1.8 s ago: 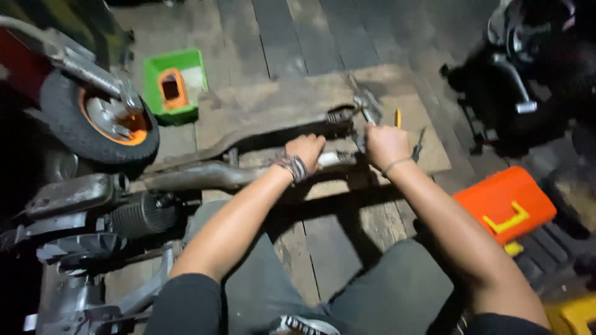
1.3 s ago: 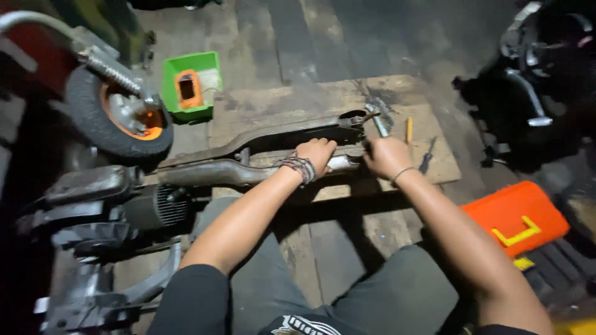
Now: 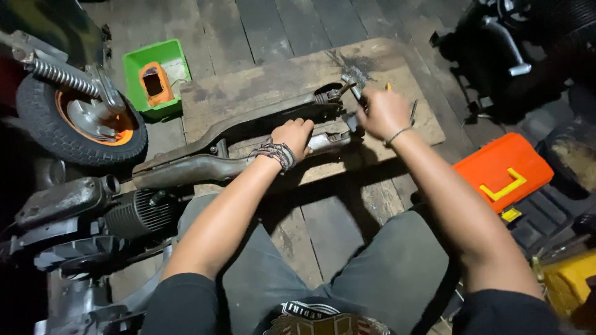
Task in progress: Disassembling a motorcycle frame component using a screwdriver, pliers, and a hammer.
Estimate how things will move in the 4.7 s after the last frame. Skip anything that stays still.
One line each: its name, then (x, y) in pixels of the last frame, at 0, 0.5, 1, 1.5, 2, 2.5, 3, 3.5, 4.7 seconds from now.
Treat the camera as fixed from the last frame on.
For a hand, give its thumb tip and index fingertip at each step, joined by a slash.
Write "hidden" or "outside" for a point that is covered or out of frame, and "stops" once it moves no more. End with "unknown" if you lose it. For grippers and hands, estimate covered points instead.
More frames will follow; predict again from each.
thin dark metal hand tool: (360, 105) (356, 108) (348, 112) (349, 114) (358, 108) (355, 111) (351, 114) (348, 117) (341, 124)
right hand: (362, 109)/(367, 105) (361, 107)/(365, 102) (358, 115)/(360, 114) (354, 121)/(357, 113) (361, 116)/(370, 105) (370, 105)/(373, 102) (365, 114)/(366, 109) (353, 124)/(359, 118) (348, 127)/(352, 119)

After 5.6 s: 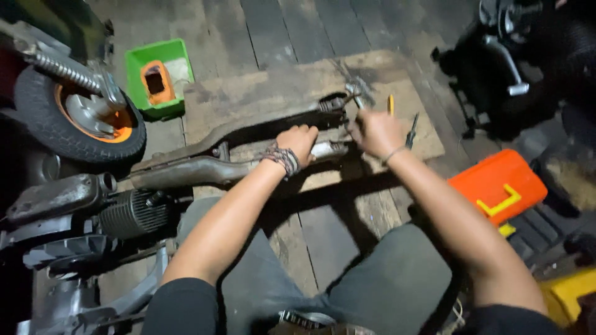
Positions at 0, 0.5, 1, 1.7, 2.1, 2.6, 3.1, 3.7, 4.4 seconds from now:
right hand: (357, 128)/(365, 124) (368, 119)/(368, 118) (353, 141)/(353, 133) (355, 130)/(356, 129) (371, 120)/(376, 117) (355, 137)/(360, 130) (361, 130)/(368, 122) (358, 129)/(364, 123) (355, 135)/(361, 129)

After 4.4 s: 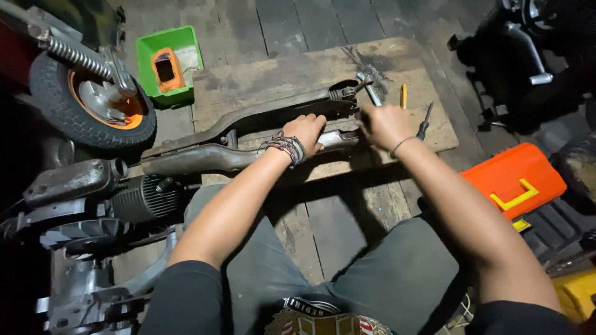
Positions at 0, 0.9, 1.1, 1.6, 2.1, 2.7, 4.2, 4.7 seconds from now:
right hand: (363, 122)/(369, 117) (368, 117)/(367, 119) (366, 119)/(370, 114) (376, 103)/(376, 100) (361, 124)/(366, 119) (377, 112)/(376, 111) (362, 118)/(366, 111) (371, 112)/(373, 111)

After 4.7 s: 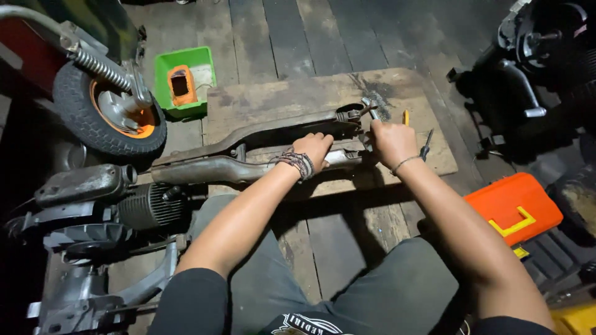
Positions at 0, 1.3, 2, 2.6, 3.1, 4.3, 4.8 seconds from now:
right hand: (377, 134)/(380, 134) (368, 144)/(374, 136) (376, 136)/(378, 141) (384, 133)/(388, 127) (389, 126)/(388, 124) (373, 137)/(371, 138) (368, 140)/(364, 140)

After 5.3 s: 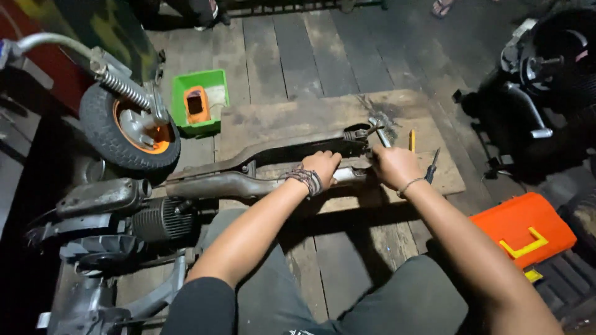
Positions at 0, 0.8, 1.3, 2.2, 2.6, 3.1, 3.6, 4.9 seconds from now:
thin dark metal hand tool: hidden hidden hidden hidden hidden (399, 139) (378, 166) (380, 155)
right hand: (378, 161)/(380, 159) (381, 153)/(377, 154) (371, 161)/(373, 150) (382, 154)/(382, 152) (390, 141)/(388, 140) (410, 132)/(416, 132) (388, 168)/(387, 161) (390, 162)/(394, 154)

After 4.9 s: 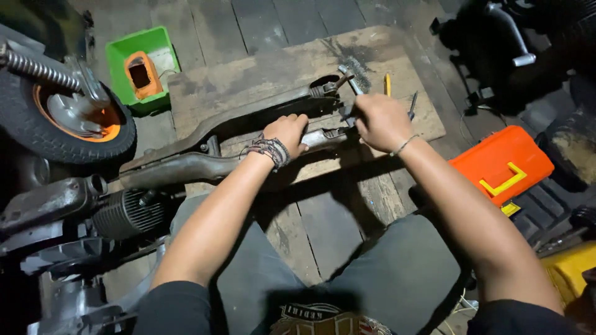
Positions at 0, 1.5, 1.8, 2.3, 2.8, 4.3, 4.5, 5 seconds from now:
thin dark metal hand tool: (349, 116) (347, 126) (347, 127) (350, 123) (348, 124) (346, 124) (362, 102) (359, 98)
right hand: (360, 123)/(364, 113) (360, 128)/(362, 118) (360, 129)/(361, 119) (362, 125)/(365, 115) (360, 128)/(361, 115) (357, 126)/(360, 115) (373, 102)/(371, 95) (375, 97)/(371, 93)

